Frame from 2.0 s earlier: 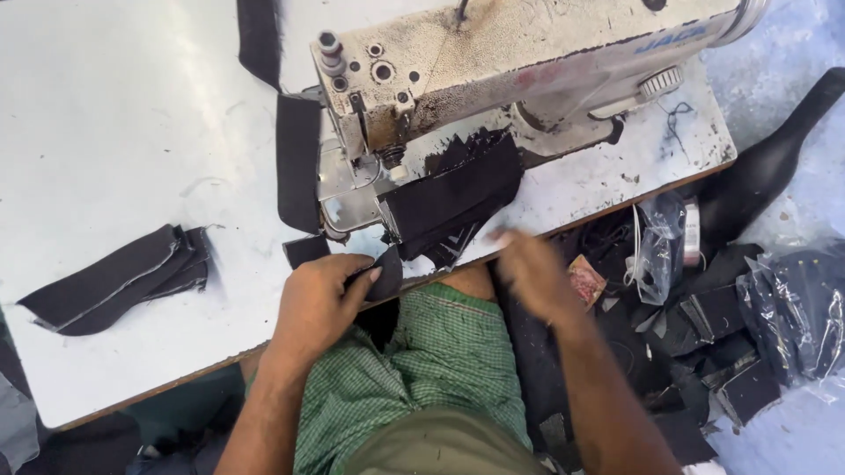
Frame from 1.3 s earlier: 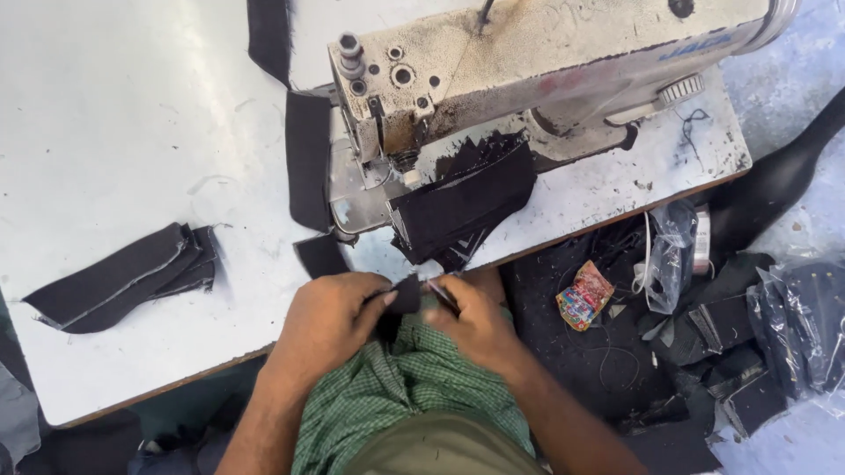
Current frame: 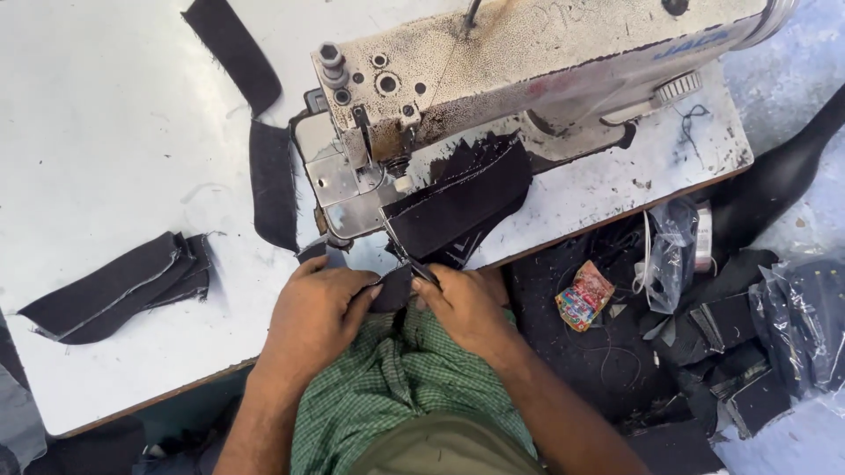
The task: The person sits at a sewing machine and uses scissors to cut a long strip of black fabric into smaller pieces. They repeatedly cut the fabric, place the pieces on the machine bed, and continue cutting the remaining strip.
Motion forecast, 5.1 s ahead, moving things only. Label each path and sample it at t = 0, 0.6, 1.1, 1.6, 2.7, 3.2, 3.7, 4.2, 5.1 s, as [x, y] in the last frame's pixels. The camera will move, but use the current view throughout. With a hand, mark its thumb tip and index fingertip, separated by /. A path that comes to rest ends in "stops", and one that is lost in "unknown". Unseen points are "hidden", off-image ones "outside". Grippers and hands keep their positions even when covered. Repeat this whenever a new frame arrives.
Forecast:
black-handled scissors: [422, 272] [433, 310] [581, 220] [505, 294] [413, 268] [474, 323] [571, 169] [428, 260] [606, 264]
long strip of linked black fabric: [273, 187] [303, 166] [267, 195] [272, 194] [271, 189] [298, 212] [273, 220] [284, 222] [256, 198]
left hand: [373, 294]/[373, 282] [390, 324]/[392, 305] [361, 303]/[358, 295] [366, 295]/[364, 284] [369, 296]/[365, 285] [372, 336]/[366, 311] [360, 285]/[355, 275] [360, 291]/[357, 291] [346, 326]/[332, 311]
right hand: [417, 282]/[422, 290] [416, 330]/[425, 324] [560, 186]/[563, 181] [524, 266]/[482, 259] [412, 277]/[417, 289] [451, 343]/[470, 351] [559, 178]/[560, 181] [421, 278]/[425, 286] [551, 273]/[560, 277]

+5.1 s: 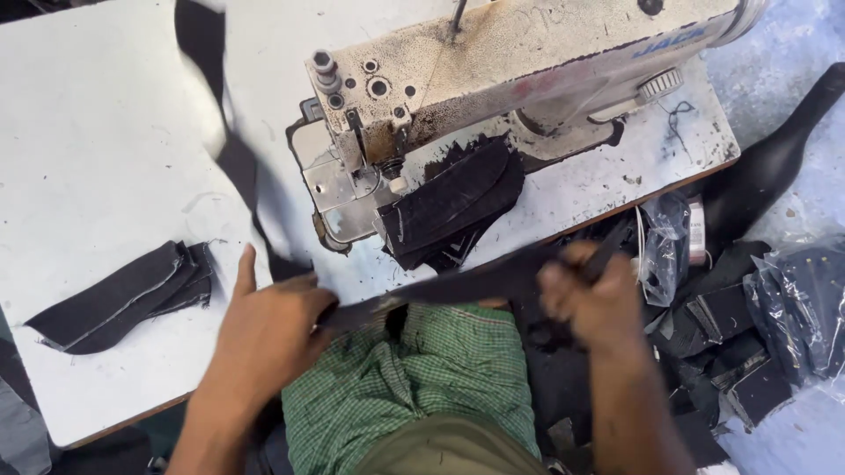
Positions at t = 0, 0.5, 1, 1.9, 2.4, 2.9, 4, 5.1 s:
black-handled scissors: [601, 257] [519, 217] [418, 243] [590, 233] [501, 206] [420, 251] [457, 310] [539, 335]
long strip of linked black fabric: [253, 205] [230, 225] [246, 224] [271, 211] [272, 190] [271, 193] [321, 223] [338, 222]
left hand: [346, 327]/[332, 314] [344, 287]/[341, 278] [347, 289]/[350, 289] [358, 324]/[358, 305] [364, 261]/[353, 237] [367, 265]/[354, 243] [385, 331]/[377, 264] [414, 361]/[389, 328]
right hand: [546, 269]/[556, 272] [519, 231]/[509, 237] [412, 255]/[421, 270] [548, 222]/[552, 230] [504, 229]/[492, 233] [413, 266]/[428, 281] [419, 342]/[411, 317] [492, 349]/[488, 336]

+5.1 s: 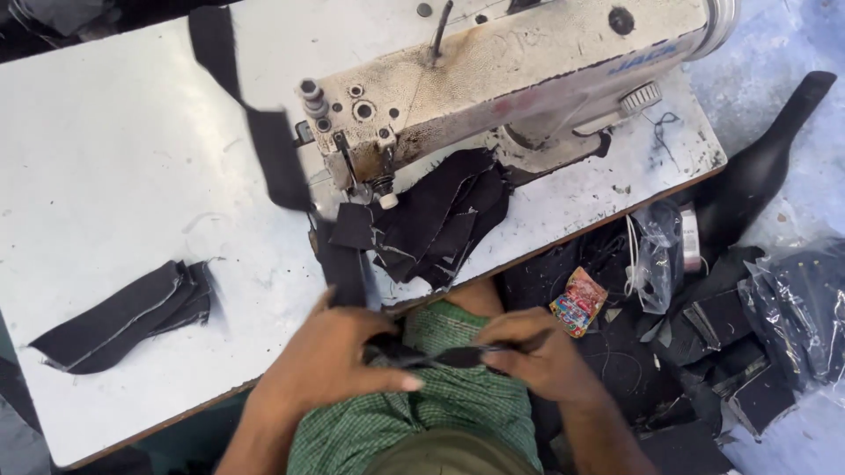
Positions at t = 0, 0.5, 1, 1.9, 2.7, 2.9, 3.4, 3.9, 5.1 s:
black-handled scissors: [528, 343] [510, 175] [455, 278] [410, 262] [552, 170] [516, 300] [417, 270] [419, 266] [533, 166]
long strip of linked black fabric: [330, 237] [238, 253] [266, 255] [289, 257] [254, 245] [265, 239] [274, 238] [278, 235] [225, 189]
left hand: [406, 371]/[382, 340] [339, 292]/[334, 283] [343, 297]/[351, 303] [355, 313]/[366, 309] [340, 288]/[337, 276] [340, 293]/[337, 283] [342, 300]/[340, 285] [346, 300]/[342, 284] [354, 310]/[353, 292]
right hand: [483, 358]/[479, 346] [481, 184]/[500, 177] [463, 287]/[452, 297] [400, 268]/[409, 288] [523, 168]/[523, 172] [528, 241]/[504, 244] [424, 289]/[417, 292] [414, 281]/[416, 294] [516, 172]/[515, 172]

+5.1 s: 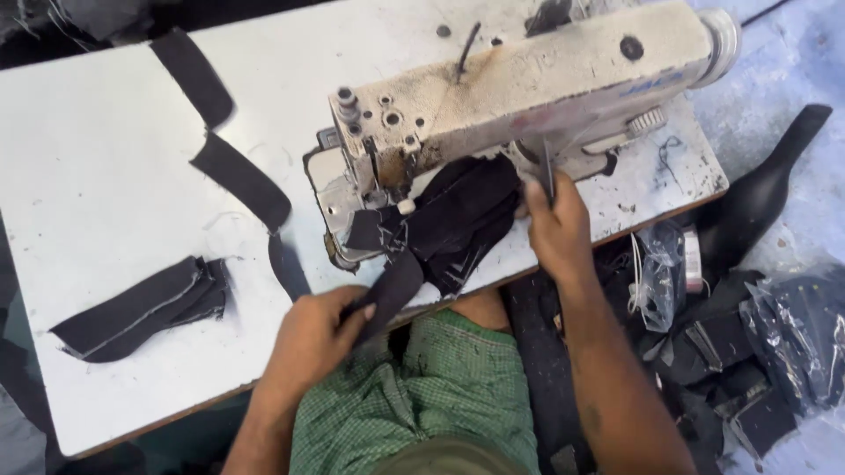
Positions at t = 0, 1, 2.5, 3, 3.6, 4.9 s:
black-handled scissors: [548, 178] [434, 260] [428, 272] [475, 316] [516, 212] [414, 277]
long strip of linked black fabric: [251, 187] [248, 182] [250, 181] [252, 180] [289, 237] [291, 238]
left hand: [369, 311]/[368, 294] [354, 323]/[357, 304] [364, 329]/[363, 313] [402, 378]/[396, 354] [370, 308]/[368, 296] [372, 312]/[370, 300]
right hand: [531, 183]/[529, 183] [430, 268]/[448, 282] [424, 280]/[444, 292] [453, 328]/[459, 332] [515, 230]/[512, 241] [417, 287]/[424, 289]

